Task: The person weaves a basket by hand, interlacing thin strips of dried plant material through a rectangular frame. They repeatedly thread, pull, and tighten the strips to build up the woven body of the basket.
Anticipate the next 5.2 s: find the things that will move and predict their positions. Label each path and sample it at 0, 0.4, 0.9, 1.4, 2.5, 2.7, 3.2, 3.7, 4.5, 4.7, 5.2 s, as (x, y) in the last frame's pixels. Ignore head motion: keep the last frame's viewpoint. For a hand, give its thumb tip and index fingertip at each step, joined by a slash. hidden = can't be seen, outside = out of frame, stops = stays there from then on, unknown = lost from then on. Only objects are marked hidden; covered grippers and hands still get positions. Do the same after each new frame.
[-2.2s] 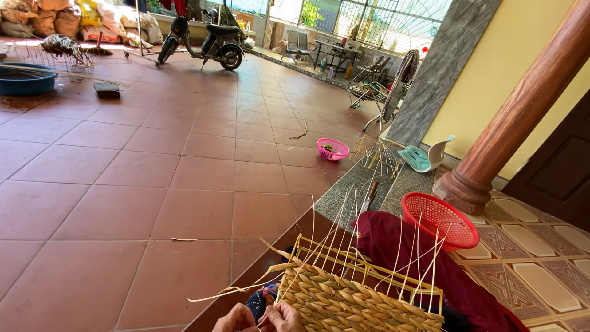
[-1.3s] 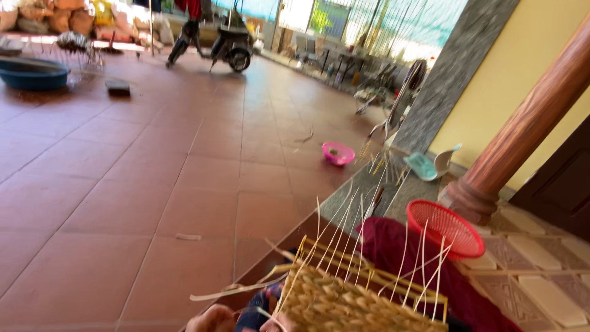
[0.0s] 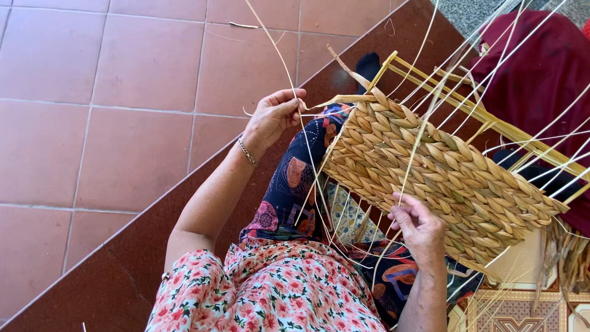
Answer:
woven basket on a rectangular frame: (441, 171) (449, 169) (443, 168) (428, 171) (421, 160) (418, 162) (415, 165) (419, 169) (424, 167) (423, 170) (394, 157)
left hand: (294, 98)/(303, 93) (247, 90)/(250, 81) (288, 114)/(296, 103) (308, 123)/(315, 124) (354, 101)/(354, 104) (350, 96)/(352, 92) (360, 94)/(360, 95) (360, 84)/(367, 83) (354, 89)/(353, 84) (351, 85)/(349, 80) (344, 82)/(342, 78)
right hand: (394, 209)/(396, 195) (375, 239)/(373, 231) (352, 114)/(351, 110) (352, 69)/(351, 68) (341, 81)/(345, 72) (351, 75)/(356, 73) (372, 89)/(373, 84) (385, 96)/(381, 90) (371, 100)/(382, 107) (365, 128)/(375, 132) (575, 267)/(562, 263)

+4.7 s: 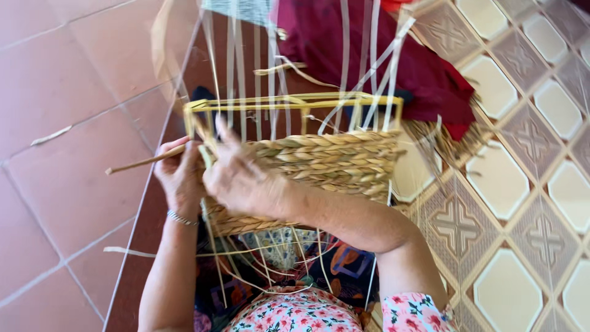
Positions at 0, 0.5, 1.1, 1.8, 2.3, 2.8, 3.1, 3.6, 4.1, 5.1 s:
woven basket on a rectangular frame: (297, 168) (277, 165) (261, 171) (261, 163) (263, 165) (306, 164) (314, 163) (305, 174) (305, 174) (297, 177)
long wide dried plant strip: hidden hidden (401, 151) (449, 218) (440, 207) (413, 190) (388, 174) (306, 123) (282, 126) (259, 132)
left hand: (193, 144)/(187, 140) (183, 147)/(179, 145) (166, 150)/(166, 150) (170, 148)/(167, 150) (165, 145)/(166, 139) (187, 146)/(186, 123) (189, 138)/(200, 129) (203, 136)/(221, 135) (207, 138)/(218, 136) (57, 183)/(69, 181)
right hand: (222, 179)/(233, 175) (431, 155)/(425, 156) (396, 158)/(399, 154) (467, 244)/(472, 241) (420, 177)/(423, 172) (454, 169)/(458, 163) (444, 141)/(446, 131) (324, 121)/(322, 114) (283, 125)/(284, 125) (249, 140)/(257, 133)

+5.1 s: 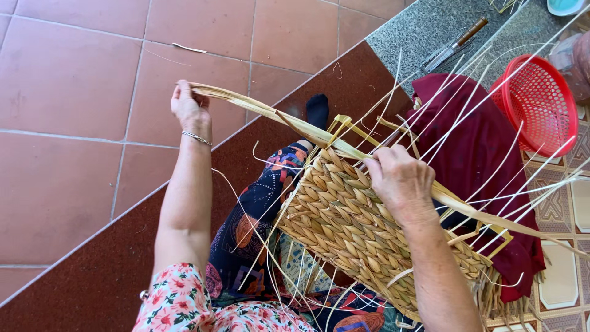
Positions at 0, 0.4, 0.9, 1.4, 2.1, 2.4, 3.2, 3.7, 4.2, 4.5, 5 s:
woven basket on a rectangular frame: (383, 219) (384, 218) (386, 215) (391, 212) (397, 217) (399, 217) (403, 215) stops
long wide dried plant strip: (369, 159) (372, 166) (356, 157) (348, 162) (349, 126) (352, 125) (380, 155) (396, 171) (385, 187) (392, 185) (400, 181)
left hand: (182, 77)/(188, 82) (298, 115)/(304, 113) (281, 113)/(285, 102) (315, 136)/(314, 126) (342, 144)/(350, 130) (346, 153)/(356, 141) (355, 151)/(352, 141) (351, 158)/(357, 146) (355, 140)/(356, 130) (356, 149)/(360, 142) (356, 168)/(365, 160)
right hand: (367, 161)/(375, 159) (348, 155)/(356, 153) (352, 159)/(362, 152) (350, 168)/(354, 165) (359, 152)/(360, 150) (351, 153)/(348, 150) (423, 178)/(425, 170) (371, 150)/(384, 155) (374, 167)/(384, 172) (358, 203)/(378, 183) (417, 157)/(420, 154)

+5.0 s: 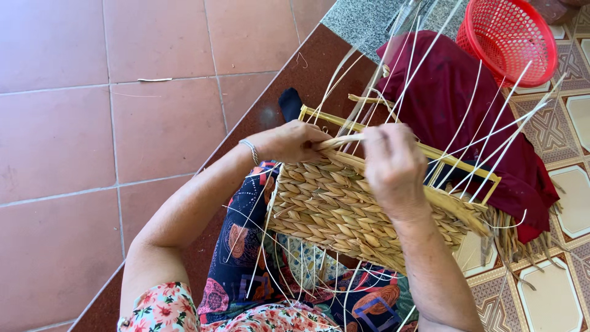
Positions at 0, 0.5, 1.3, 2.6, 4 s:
long wide dried plant strip: (360, 161) (346, 199) (356, 196) (405, 148) (395, 186)
left hand: (318, 159)/(326, 149) (334, 168)/(318, 156) (319, 158)/(326, 149) (334, 160)/(338, 149) (333, 142)/(333, 136)
right hand: (364, 134)/(366, 130) (386, 157)/(385, 163) (339, 151)/(353, 146) (372, 136)/(384, 136) (348, 161)/(365, 169)

